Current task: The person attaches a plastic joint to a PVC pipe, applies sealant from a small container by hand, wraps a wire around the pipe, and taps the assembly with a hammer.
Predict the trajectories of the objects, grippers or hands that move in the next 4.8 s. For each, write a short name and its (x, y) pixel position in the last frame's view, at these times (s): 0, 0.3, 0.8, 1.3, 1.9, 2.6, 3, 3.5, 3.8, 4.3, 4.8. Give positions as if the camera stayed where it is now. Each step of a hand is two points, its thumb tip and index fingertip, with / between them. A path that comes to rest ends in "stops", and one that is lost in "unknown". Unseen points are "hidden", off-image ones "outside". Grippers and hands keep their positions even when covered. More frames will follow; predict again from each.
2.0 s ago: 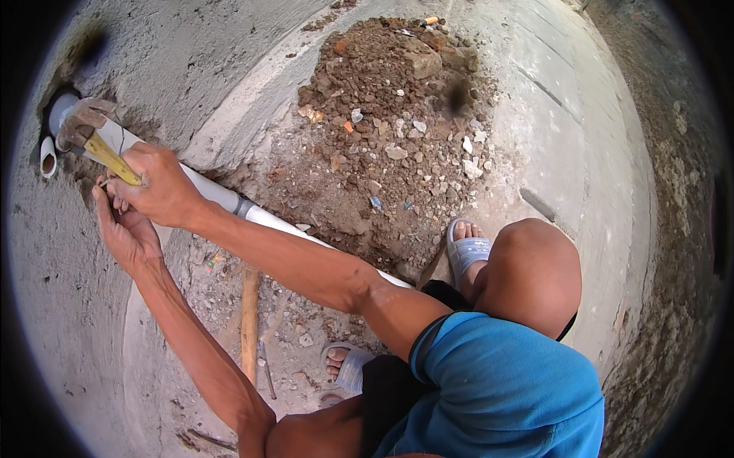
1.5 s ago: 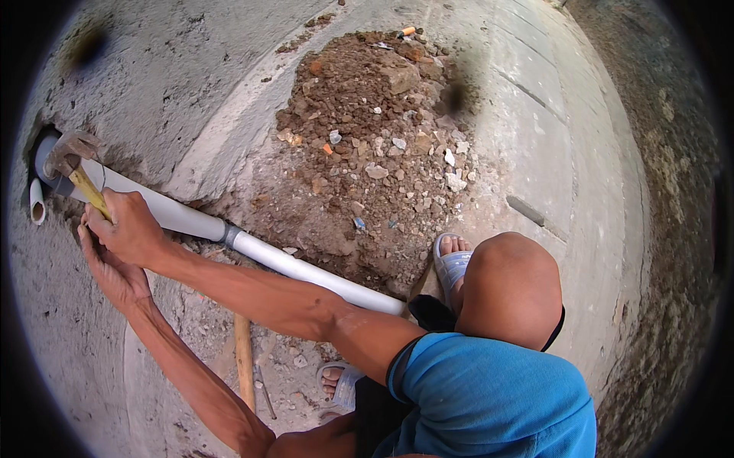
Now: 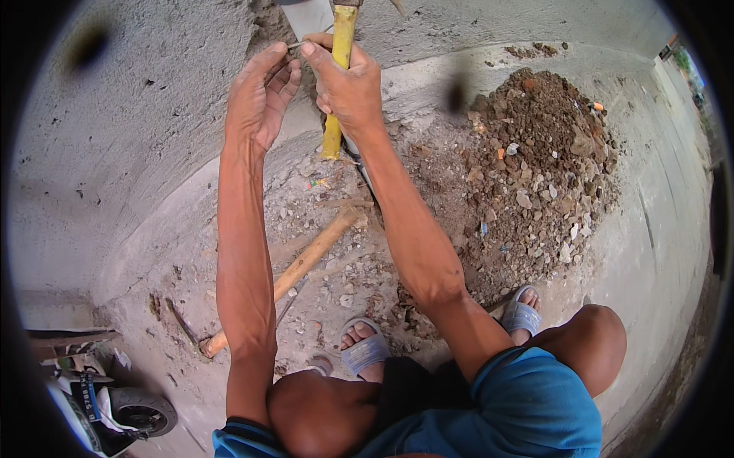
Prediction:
claw hammer with yellow handle: (342, 52) (315, 49) (321, 46) (275, 81) (268, 109) (287, 60) (342, 70) (386, 126) (364, 126) (357, 114) (346, 78)
thin metal tie wire: (312, 39) (302, 41) (305, 44) (325, 38) (325, 29) (310, 44) (312, 39) (309, 43) (308, 45) (306, 49) (313, 49)
left hand: (276, 51)/(284, 50) (276, 46)/(285, 47) (287, 43)/(296, 41) (312, 36)/(317, 37) (312, 26)/(317, 30) (296, 46)/(302, 42) (305, 48)/(303, 37) (272, 44)/(275, 30) (269, 47)/(270, 34) (302, 63)/(298, 43) (303, 60)/(308, 39)
right hand: (310, 51)/(310, 52) (312, 43)/(313, 50) (309, 27)/(313, 46) (332, 35)/(333, 41) (328, 26)/(335, 30) (301, 26)/(304, 30) (325, 30)/(326, 64) (364, 118)/(359, 132) (353, 121)/(350, 121) (344, 92)/(349, 78) (326, 35)/(330, 23)

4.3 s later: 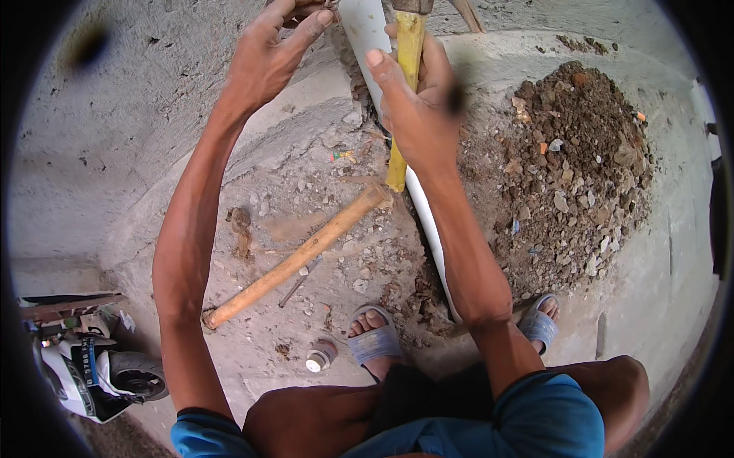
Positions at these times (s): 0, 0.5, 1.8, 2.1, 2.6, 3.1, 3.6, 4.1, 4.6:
claw hammer with yellow handle: (407, 63) (392, 5) outside (451, 12) (513, 37) (581, 137) (615, 183) hidden hidden
thin metal tie wire: (335, 5) (343, 3) outside outside outside (336, 1) outside outside hidden
left hand: (330, 19)/outside (331, 15)/outside (344, 3)/(353, 1) (334, 10)/(346, 8) (338, 13)/(341, 7) (318, 10)/(321, 5) (349, 8)/(344, 2) outside outside
right hand: (379, 53)/(385, 40) outside outside outside/(416, 9) outside/(467, 29) (546, 102)/(562, 110) outside outside outside

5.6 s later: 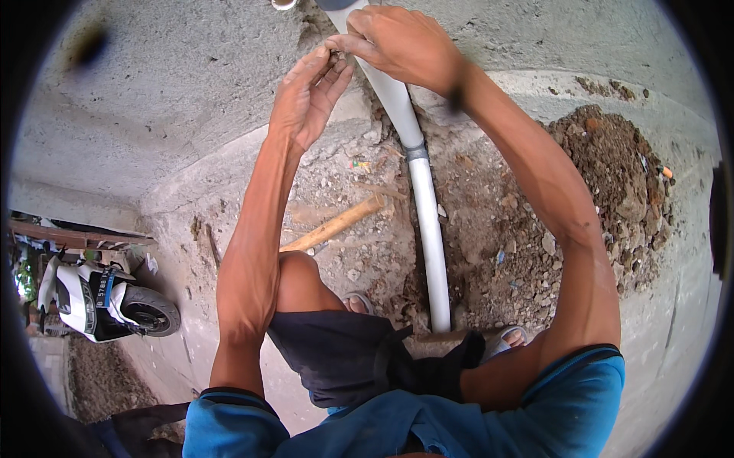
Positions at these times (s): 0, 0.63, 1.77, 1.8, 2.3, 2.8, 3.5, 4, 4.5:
right hand: (347, 43)/(362, 36) (341, 46)/(351, 42) (344, 41)/(350, 35) (345, 41)/(351, 35) (342, 38)/(351, 32) (335, 35)/(348, 32) (327, 34)/(347, 32) (329, 34)/(352, 34) (325, 32)/(347, 31)

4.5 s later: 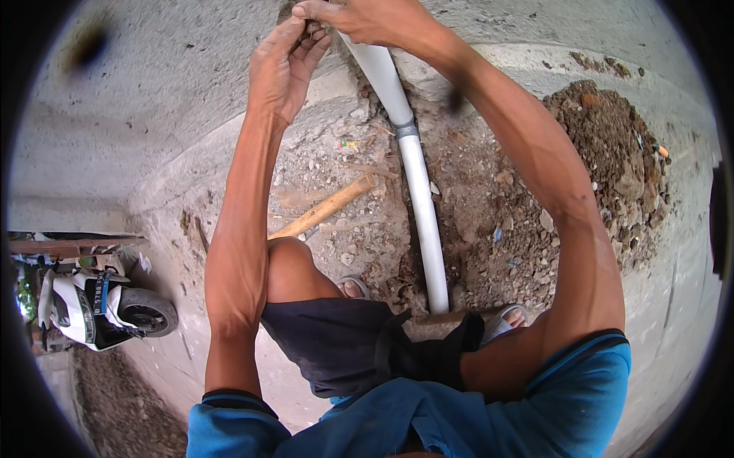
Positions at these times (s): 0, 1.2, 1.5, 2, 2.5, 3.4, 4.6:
claw hammer with yellow handle: hidden (565, 201) (564, 187) (541, 159) (370, 67) (344, 57) (344, 57)
small metal nail: hidden (286, 15) (290, 14) (296, 13) (303, 11) (309, 14) hidden
left hand: (296, 21)/(311, 18) (284, 32)/(286, 16) (302, 21)/(302, 6) (299, 19)/(297, 8) (299, 21)/(296, 11) (307, 25)/(302, 15) (304, 26)/(300, 18)
right hand: (304, 8)/(328, 6) (548, 167)/(555, 176) (569, 228)/(582, 219) (512, 194)/(507, 179) (359, 120)/(366, 107) (341, 88)/(354, 97) (339, 83)/(355, 96)

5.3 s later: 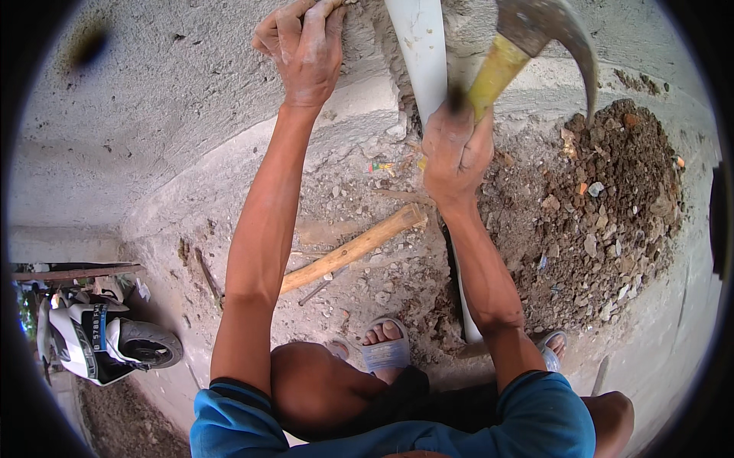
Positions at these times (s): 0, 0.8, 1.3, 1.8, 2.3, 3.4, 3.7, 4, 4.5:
claw hammer with yellow handle: (495, 74) (411, 54) (412, 55) (411, 58) (410, 56) (502, 70) (406, 57) (401, 58) (379, 63)
left hand: (343, 16)/(341, 2) (325, 26)/(337, 29) (337, 8)/(350, 8) (340, 9)/(352, 7) (333, 10)/(348, 7) (334, 8)/(351, 6) (331, 10)/(349, 4) (285, 23)/(299, 27) outside
right hand: (442, 103)/(437, 115) (403, 91)/(408, 107) (401, 90)/(409, 109) (404, 92)/(412, 104) (406, 95)/(416, 110) (458, 89)/(447, 100) (397, 88)/(412, 105) (392, 94)/(408, 111) (377, 96)/(394, 108)

